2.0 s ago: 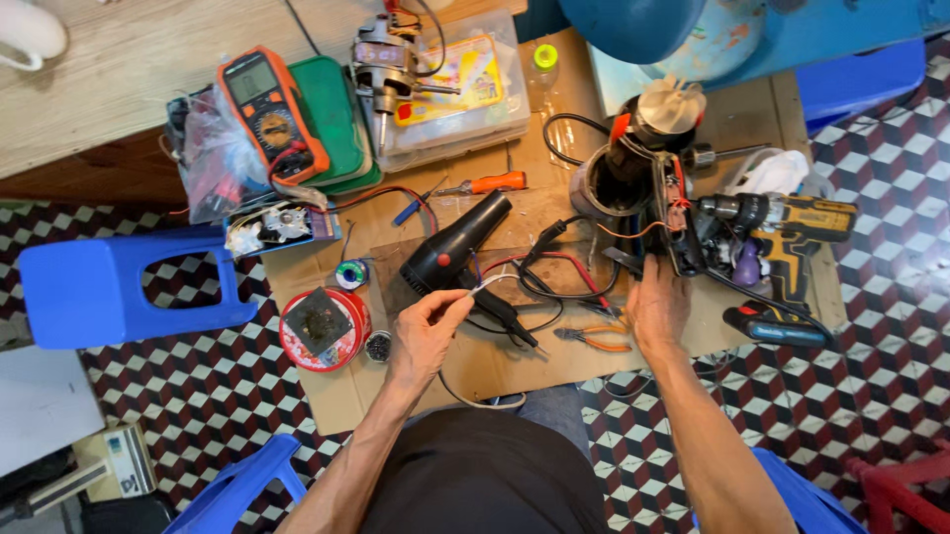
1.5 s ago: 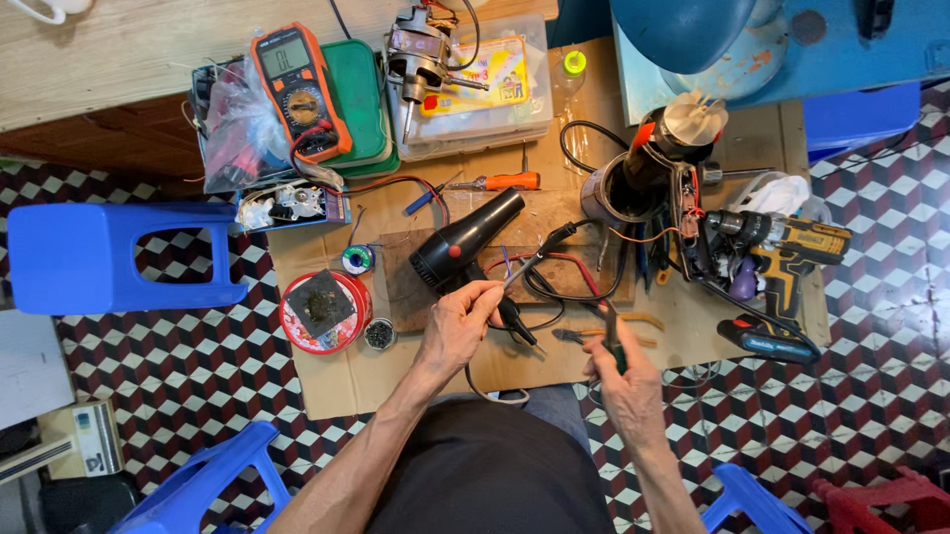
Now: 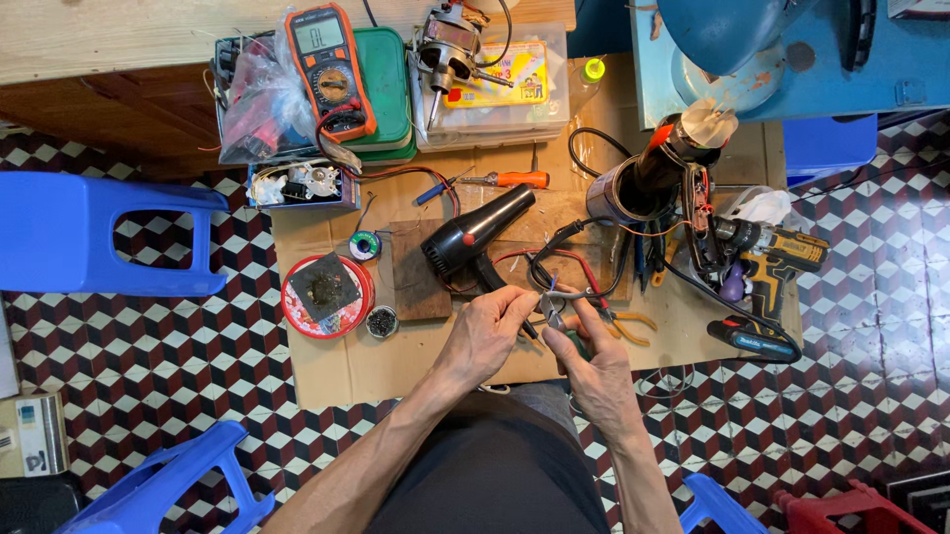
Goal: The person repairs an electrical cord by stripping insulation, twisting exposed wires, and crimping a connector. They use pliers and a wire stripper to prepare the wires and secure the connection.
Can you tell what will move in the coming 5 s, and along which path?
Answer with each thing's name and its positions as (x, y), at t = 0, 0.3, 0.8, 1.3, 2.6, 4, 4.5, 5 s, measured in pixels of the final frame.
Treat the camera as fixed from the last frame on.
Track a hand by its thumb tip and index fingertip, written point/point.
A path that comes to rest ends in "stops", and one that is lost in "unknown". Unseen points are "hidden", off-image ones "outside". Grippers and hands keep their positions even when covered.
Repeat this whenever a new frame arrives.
gray electrical cord: (543, 297) (564, 298) (526, 277) (514, 255) (497, 275) (537, 291) (569, 299) (552, 308)
green-handled knife: (572, 335) (574, 332) (539, 347) (576, 318) (519, 323) (692, 322) stops
yellow and black power drill: (767, 273) (767, 273) (767, 273) (767, 273) (767, 273) (767, 273) (751, 265) (801, 319)
left hand: (532, 295)/(537, 304) (551, 303)/(554, 307) (529, 300)/(539, 294) (500, 262)/(513, 247) (485, 269)/(491, 281) (535, 263)/(534, 263) (561, 269)/(562, 267) (543, 282)/(544, 282)
right hand: (548, 337)/(567, 289) (562, 331)/(584, 294) (549, 288)/(559, 261) (549, 244)/(548, 239) (522, 257)/(513, 274) (726, 287)/(720, 283) (718, 276)/(757, 270) (770, 307)/(774, 327)

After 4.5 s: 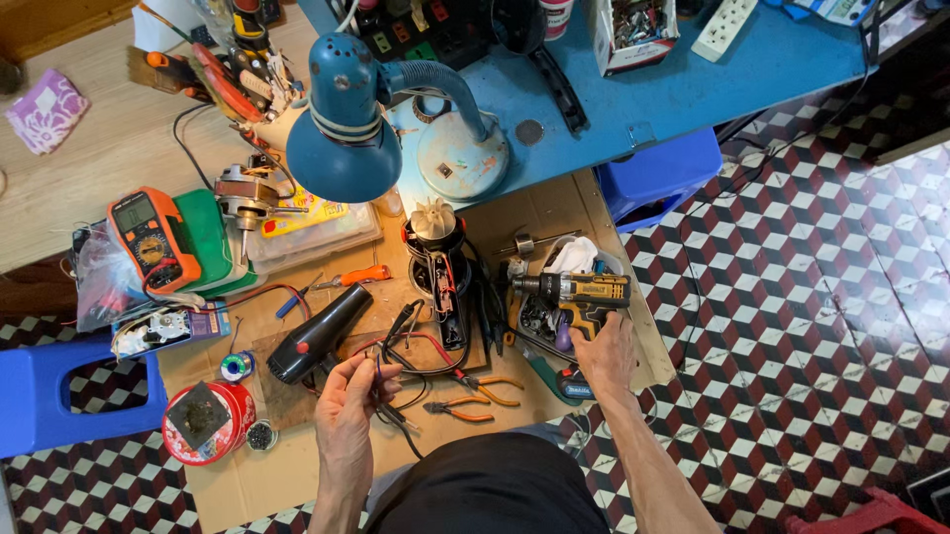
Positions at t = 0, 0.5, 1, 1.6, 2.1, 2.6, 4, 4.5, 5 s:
gray electrical cord: (378, 390) (377, 399) (386, 412) (382, 442) (382, 431) (386, 419) (393, 350) (388, 356) (386, 345)
yellow and black power drill: (586, 309) (655, 348) (664, 279) (608, 211) (581, 216) (587, 207) stops
white cloth rag: (573, 257) (573, 257) (573, 257) (573, 257) (573, 257) (599, 293) (504, 277) (466, 246) (465, 240)
disassembled hair dryer with exposed fan: (436, 249) (436, 249) (436, 249) (436, 249) (436, 249) (436, 249) (447, 258) (412, 251) (415, 249)
open metal can: (430, 276) (430, 276) (430, 276) (430, 276) (430, 276) (430, 276) (430, 282) (410, 281) (408, 281)
left hand: (361, 365)/(373, 360) (359, 377)/(369, 375) (368, 391)/(379, 385) (369, 432)/(378, 425) (373, 422)/(382, 417) (375, 403)/(384, 400) (417, 277)/(408, 273) (398, 275)/(391, 275) (397, 293)/(371, 288)
right hand: (567, 323)/(605, 309) (625, 342)/(645, 359) (638, 284)/(658, 280) (559, 193)/(576, 168) (558, 184)/(572, 182) (600, 279)/(603, 269) (487, 289)/(497, 260) (450, 269)/(456, 233) (449, 264)/(457, 224)

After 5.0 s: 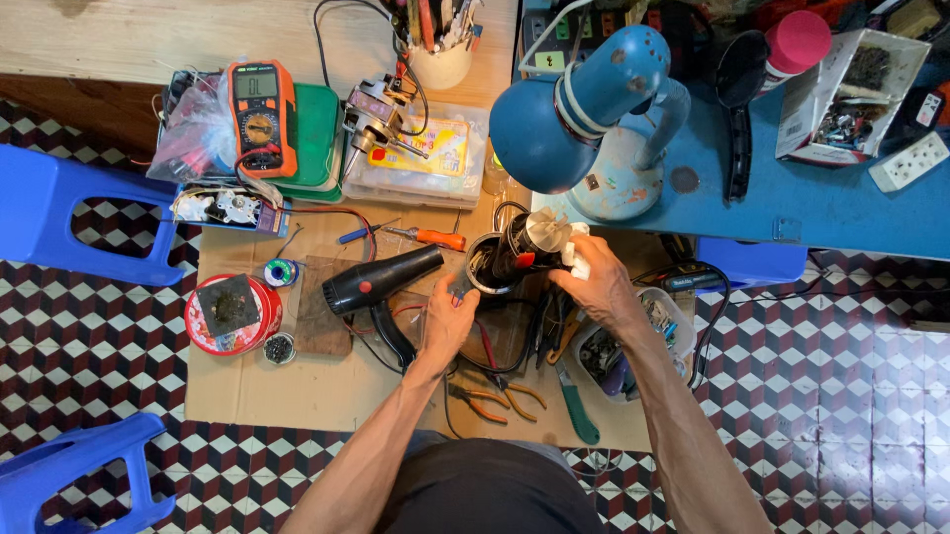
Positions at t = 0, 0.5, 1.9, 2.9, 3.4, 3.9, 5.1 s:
gray electrical cord: (448, 319) (434, 349) (411, 387) (363, 305) (367, 303) (368, 297) (377, 301)
white cloth rag: (574, 255) (654, 270) (604, 334) stops
yellow-handled wire stripper: hidden hidden hidden (686, 491) (457, 338) (434, 304) (434, 300)
left hand: (484, 276)/(453, 257) (445, 327)/(454, 317) (398, 380)/(405, 368) (372, 270)/(381, 269) (381, 269)/(391, 268) (398, 266)/(400, 266) (405, 269)/(413, 269)
right hand: (547, 271)/(566, 234) (680, 264)/(683, 259) (539, 356)/(533, 355) (724, 450)/(720, 454) (445, 340)/(434, 337) (421, 310)/(437, 298) (425, 307)/(447, 283)

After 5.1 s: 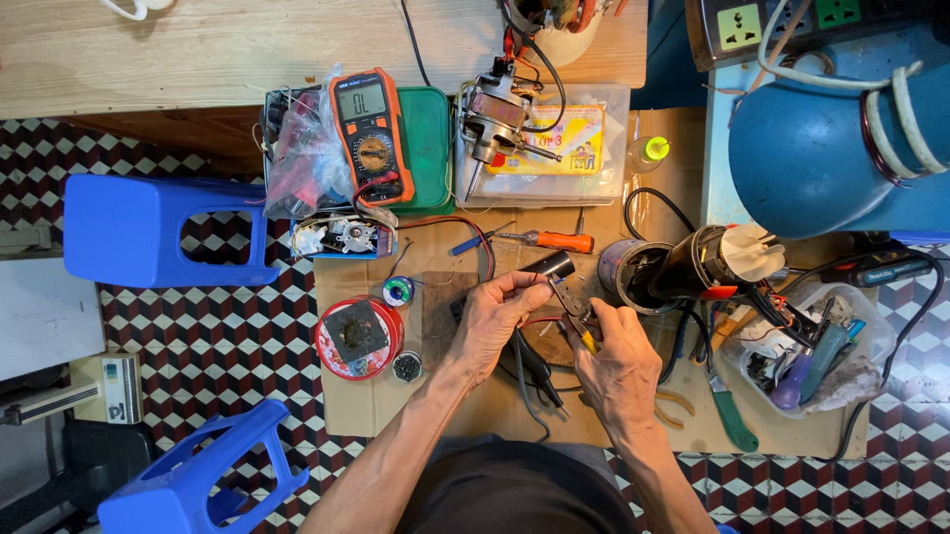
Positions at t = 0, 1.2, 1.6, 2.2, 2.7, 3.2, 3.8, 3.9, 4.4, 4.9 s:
gray electrical cord: (515, 326) (517, 333) (519, 336) (519, 335) (520, 339) (516, 345) (567, 342) (569, 344) (574, 264) (560, 232)
yellow-handled wire stripper: (579, 322) (583, 325) (586, 327) (583, 331) (584, 341) (603, 342) (611, 346) (612, 347) (619, 351) (619, 351)
left hand: (544, 292)/(546, 285) (543, 291)/(550, 289) (548, 293)/(552, 291) (550, 299)/(552, 295) (554, 305)/(555, 308) (545, 312)/(550, 320) (580, 342)/(580, 335) (586, 344)/(585, 339) (626, 249)/(619, 252) (579, 222)/(576, 221)
right hand: (569, 329)/(592, 302) (570, 332)/(594, 305) (576, 328)/(594, 316) (578, 336)/(599, 321) (576, 344)/(586, 336) (596, 342)/(607, 346) (605, 345)/(605, 319) (607, 349)/(603, 325) (651, 258)/(644, 242) (608, 224)/(591, 226)

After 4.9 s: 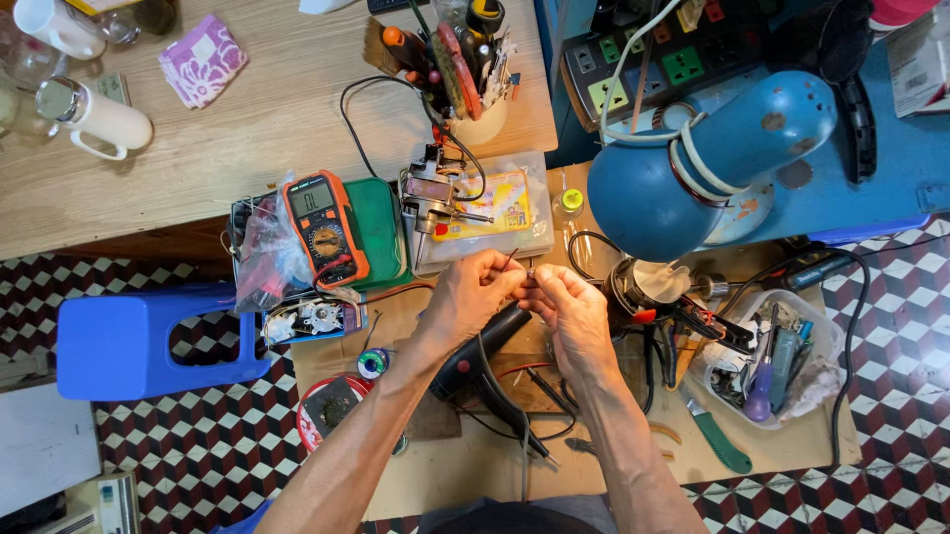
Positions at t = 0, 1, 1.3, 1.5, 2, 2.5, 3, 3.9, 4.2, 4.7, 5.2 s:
gray electrical cord: (505, 285) (511, 291) (512, 295) (512, 299) (507, 302) (515, 327) (522, 335) (539, 343) (538, 347) (537, 352) (528, 376)
left hand: (519, 273)/(519, 272) (525, 282)/(521, 278) (526, 287)/(523, 283) (523, 289)/(521, 287) (525, 293)/(520, 298) (534, 317)/(529, 316) (539, 324)/(532, 324) (550, 336)/(547, 333) (549, 336)/(545, 338) (552, 347)/(546, 344) (538, 363)/(547, 358)
right hand: (544, 270)/(532, 275) (543, 287)/(539, 275) (546, 287)/(538, 282) (547, 290)/(536, 289) (540, 306)/(545, 291) (550, 329)/(548, 332) (560, 342)/(565, 323) (578, 346)/(578, 334) (564, 351)/(568, 333) (576, 351)/(570, 350) (629, 367)/(619, 362)

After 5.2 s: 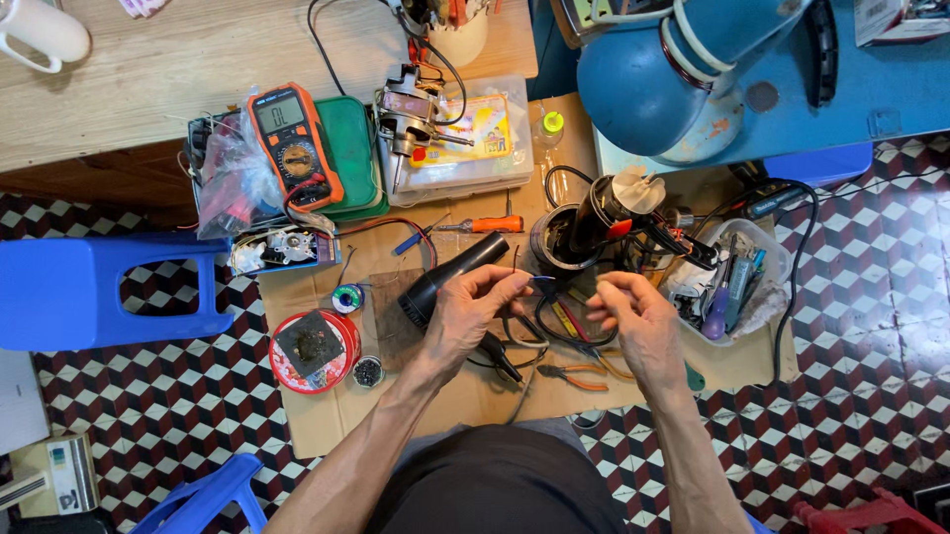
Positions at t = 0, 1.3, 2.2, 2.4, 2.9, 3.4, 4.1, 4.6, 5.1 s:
gray electrical cord: (508, 297) (468, 326) (463, 325) (462, 326) (462, 328) (463, 329) (464, 327) (475, 329) (482, 330)
yellow-handled wire stripper: (566, 319) (650, 305) (519, 318) (513, 317) (517, 323) (517, 325) (518, 323) (527, 326) (537, 327)
left hand: (518, 282)/(525, 280) (483, 292)/(487, 282) (482, 292)/(480, 288) (481, 293)/(480, 287) (483, 299)/(482, 288) (483, 298)/(481, 289) (486, 298)/(486, 288) (495, 304)/(493, 293) (505, 308)/(500, 296)
right hand: (603, 287)/(593, 285) (641, 325)/(655, 285) (521, 340)/(525, 303) (514, 339)/(521, 299) (517, 345)/(526, 298) (510, 346)/(521, 301) (512, 341)/(522, 301) (524, 339)/(535, 309) (537, 338)/(546, 314)

